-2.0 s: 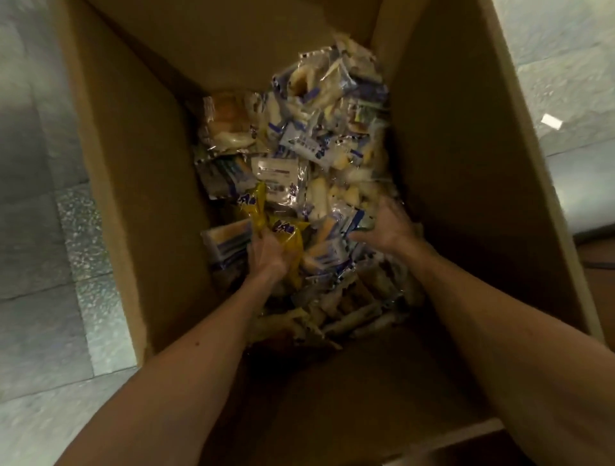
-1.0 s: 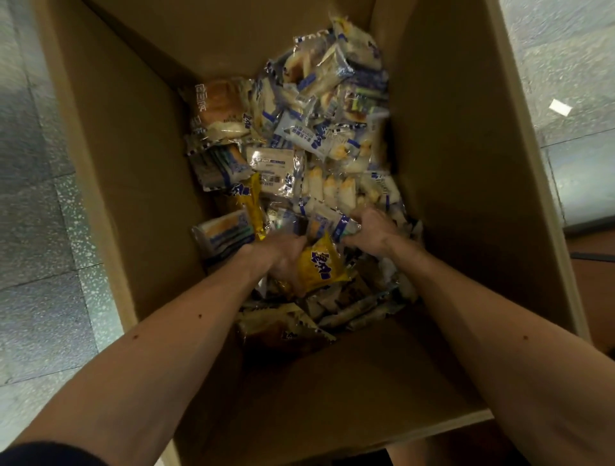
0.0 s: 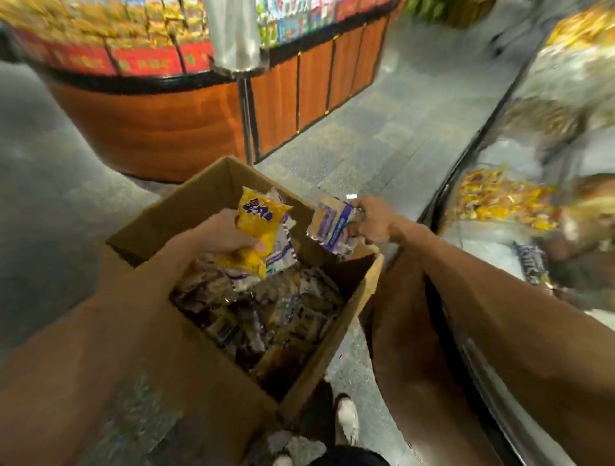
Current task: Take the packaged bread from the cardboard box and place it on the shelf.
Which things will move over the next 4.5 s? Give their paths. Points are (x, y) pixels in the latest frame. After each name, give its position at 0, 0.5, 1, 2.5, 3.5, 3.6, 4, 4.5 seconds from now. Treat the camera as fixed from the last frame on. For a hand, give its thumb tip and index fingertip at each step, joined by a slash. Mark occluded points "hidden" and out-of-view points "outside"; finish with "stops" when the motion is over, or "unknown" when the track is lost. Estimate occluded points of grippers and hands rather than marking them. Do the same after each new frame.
yellow bread packet: (258, 229) (528, 255) outside (434, 326) (31, 85) (43, 58) (172, 43) (327, 65)
toast packet with blue trim: (332, 226) outside outside (506, 314) (108, 111) (125, 100) (189, 73) (324, 89)
stack of toast packets: (274, 254) (514, 299) outside (475, 270) (103, 89) (123, 79) (203, 44) (345, 56)
left hand: (267, 250)/(253, 236) (540, 285)/(538, 255) outside (461, 280)/(416, 275) (26, 77)/(31, 75) (31, 45)/(50, 55) (167, 22)/(176, 28) (330, 52)/(333, 58)
right hand: (349, 230)/(347, 221) outside outside (484, 308)/(453, 290) (111, 108)/(125, 104) (126, 96)/(142, 96) (189, 67)/(200, 69) (325, 68)/(337, 76)

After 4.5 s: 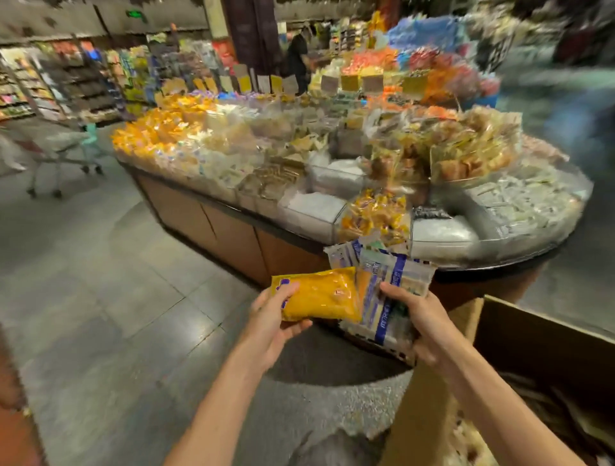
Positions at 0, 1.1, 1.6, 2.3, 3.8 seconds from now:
yellow bread packet: (317, 295) (339, 164) (330, 176) (338, 193) hidden
toast packet with blue trim: (392, 298) (372, 180) (371, 174) (364, 175) (360, 169)
stack of toast packets: (354, 258) (366, 167) (361, 167) (358, 168) (337, 151)
left hand: (298, 285)/(296, 286) (334, 169)/(335, 172) (329, 183)/(327, 185) (341, 197)/(332, 194) (334, 152)/(343, 139)
right hand: (379, 286)/(379, 275) (370, 173)/(372, 175) (367, 167)/(370, 175) (364, 171)/(364, 175) (359, 162)/(358, 168)

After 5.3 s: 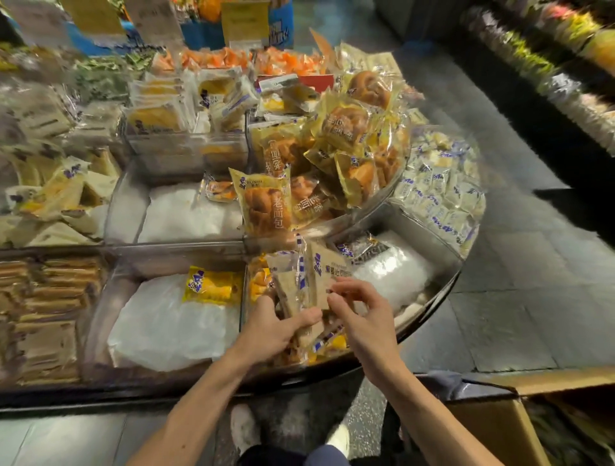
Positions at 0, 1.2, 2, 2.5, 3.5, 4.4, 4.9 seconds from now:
toast packet with blue trim: (327, 279) (595, 290) outside outside outside (570, 105) (436, 85)
stack of toast packets: (293, 293) (507, 257) outside outside outside (587, 144) (467, 103)
left hand: (325, 314)/(312, 299) (535, 254)/(528, 241) outside outside outside (589, 129)/(567, 129) (468, 92)/(450, 99)
right hand: (329, 293)/(331, 285) outside unknown

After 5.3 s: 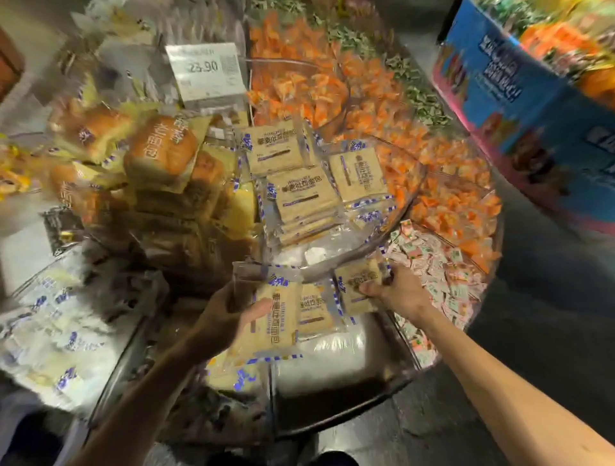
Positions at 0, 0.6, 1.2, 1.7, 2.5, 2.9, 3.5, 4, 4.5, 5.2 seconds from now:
toast packet with blue trim: (361, 284) (334, 294) (307, 307) (306, 308) (304, 309) (304, 309) (304, 309) (304, 309) hidden hidden
stack of toast packets: (269, 315) (232, 322) (247, 337) (332, 332) (398, 331) (391, 338) (382, 368) (370, 370) (366, 374) (366, 374)
toast packet with blue trim: hidden hidden hidden (301, 338) (317, 392) (316, 395) stops
left hand: (268, 310)/(269, 298) (240, 309)/(237, 286) (250, 325)/(249, 309) (310, 333)/(305, 315) (320, 387)/(321, 380) (313, 368)/(308, 365) (359, 362)/(355, 347) (345, 363)/(344, 359) (334, 354)/(327, 344) outside
right hand: (360, 291)/(370, 283) (336, 299)/(343, 291) (303, 307)/(337, 284) (400, 285)/(335, 298) (393, 326)/(386, 315) (391, 342)/(385, 324) (387, 365)/(380, 346) (375, 356)/(367, 337) (356, 332)/(365, 332) outside

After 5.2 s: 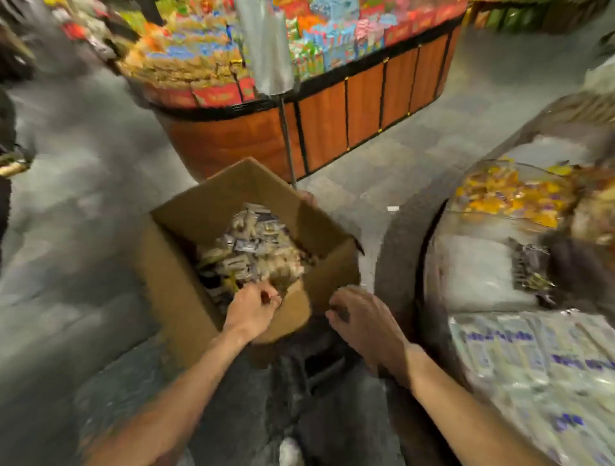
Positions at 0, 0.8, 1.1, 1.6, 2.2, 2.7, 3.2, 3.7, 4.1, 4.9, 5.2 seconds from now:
round brown bun packet: hidden (264, 317) (268, 319) (258, 296) (212, 228) (245, 217) (445, 321) outside (585, 275) outside outside
toast packet with green label: hidden (276, 279) (276, 279) (276, 279) hidden hidden hidden hidden hidden outside outside
bunch of pale bread packets: hidden (298, 289) (296, 293) (294, 282) (265, 211) (327, 206) (598, 410) outside outside outside outside
left hand: (280, 298)/(279, 299) (275, 317)/(271, 300) (272, 325)/(270, 306) (264, 298)/(258, 289) (216, 224)/(214, 220) (254, 212)/(254, 196) (466, 311)/(479, 285) outside (602, 245)/(597, 261) outside outside
right hand: (328, 309)/(330, 302) (294, 286)/(288, 275) (306, 302)/(289, 294) (297, 288)/(294, 287) (277, 225)/(278, 218) (341, 220)/(347, 207) (609, 447)/outside outside outside outside outside

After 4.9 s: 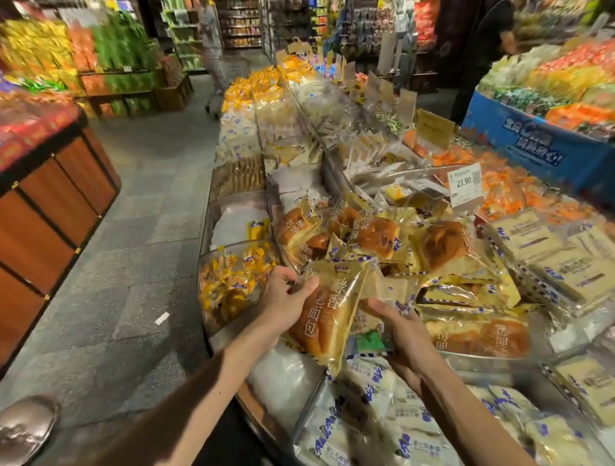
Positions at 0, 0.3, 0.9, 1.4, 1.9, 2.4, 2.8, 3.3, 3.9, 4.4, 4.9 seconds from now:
round brown bun packet: (325, 312) (319, 312) (301, 201) (347, 209) (339, 212) (339, 212) (339, 212) (339, 212) hidden hidden hidden
toast packet with green label: (373, 327) (359, 315) (358, 269) (364, 258) (369, 247) (384, 308) (545, 402) outside outside outside outside
bunch of pale bread packets: (396, 296) (385, 289) (400, 259) (410, 254) (422, 249) (445, 304) (607, 400) outside outside outside outside
left hand: (317, 274)/(301, 276) (329, 272)/(320, 280) (312, 190)/(299, 171) (354, 223)/(345, 195) (356, 188)/(352, 204) (392, 299)/(397, 265) (542, 383)/(541, 364) outside outside outside outside/(609, 433)
right hand: (369, 297)/(387, 296) (358, 288)/(392, 292) (363, 264)/(397, 286) unknown

